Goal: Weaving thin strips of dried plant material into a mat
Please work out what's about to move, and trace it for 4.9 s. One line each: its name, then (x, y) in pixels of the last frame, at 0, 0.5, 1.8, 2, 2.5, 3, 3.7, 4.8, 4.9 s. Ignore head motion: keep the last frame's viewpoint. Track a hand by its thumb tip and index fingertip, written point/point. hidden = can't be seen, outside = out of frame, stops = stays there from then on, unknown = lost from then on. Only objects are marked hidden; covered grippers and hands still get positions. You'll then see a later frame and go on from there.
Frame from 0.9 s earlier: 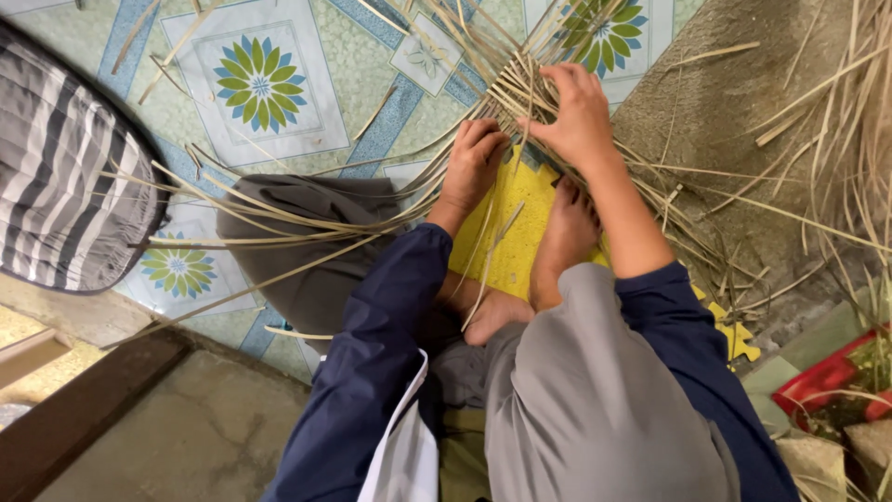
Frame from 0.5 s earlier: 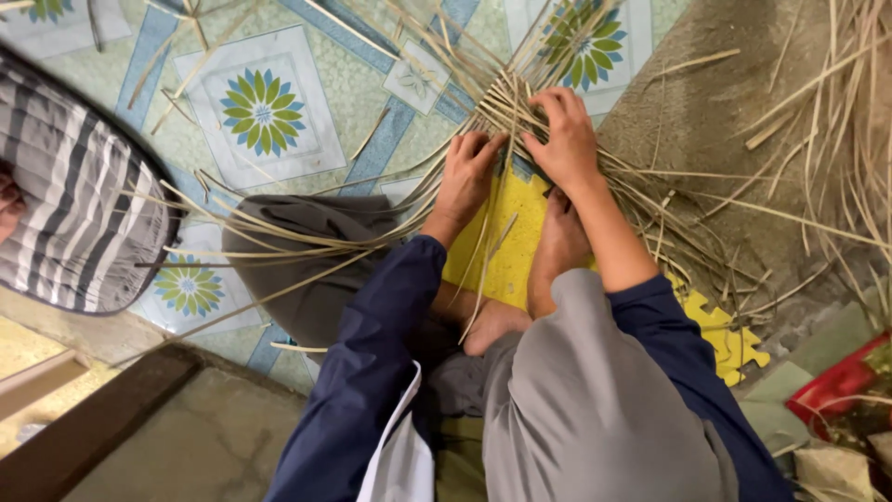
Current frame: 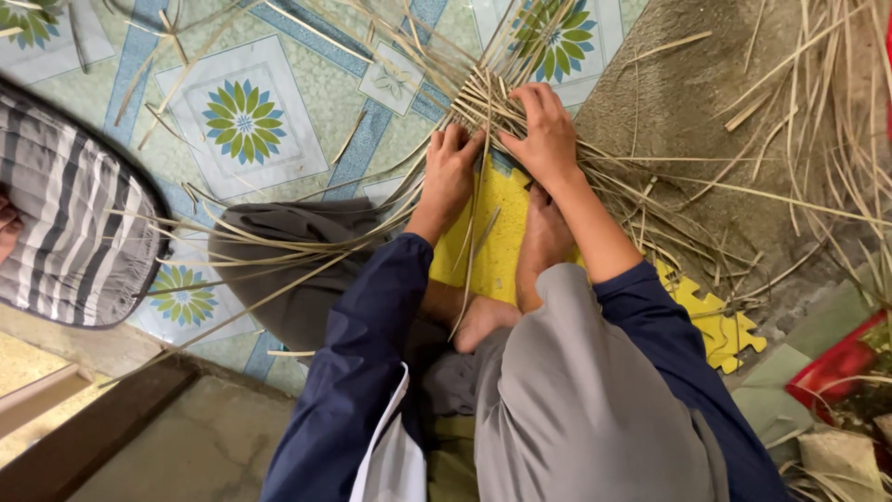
partly woven mat of dried strips: (486, 100) (485, 102) (482, 97) (481, 95) (489, 106) (480, 111) (490, 125) (512, 109) (512, 109)
left hand: (475, 155)/(487, 128) (478, 152)/(482, 137) (485, 141)/(489, 117) (482, 143)/(487, 111) (444, 155)/(453, 119) (502, 144)/(482, 85) (494, 133)/(490, 89) (486, 143)/(500, 128) (490, 136)/(506, 121)
right hand: (507, 130)/(512, 98) (505, 132)/(511, 99) (508, 106)/(514, 89) (509, 107)/(514, 88) (520, 133)/(512, 85) (481, 140)/(484, 92) (597, 251)/(604, 248) (576, 210)/(578, 192) (578, 207)/(579, 188)

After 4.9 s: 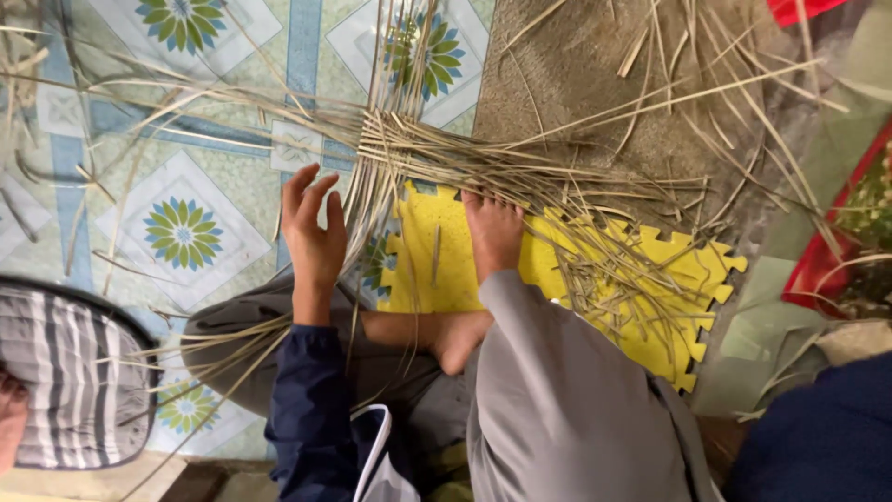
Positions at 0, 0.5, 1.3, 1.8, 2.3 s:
single thin dried plant strip: (780, 146) (502, 180) (361, 129) (326, 155) (313, 136)
left hand: (336, 194)/(339, 177) (468, 227)/(448, 180) (189, 420)/(167, 392) (315, 207)/(299, 189) (298, 182)/(298, 174)
right hand: (475, 208)/(468, 191) (467, 219)/(468, 202) (366, 100)/(369, 106) (329, 133)/(326, 133) (322, 117)/(316, 109)

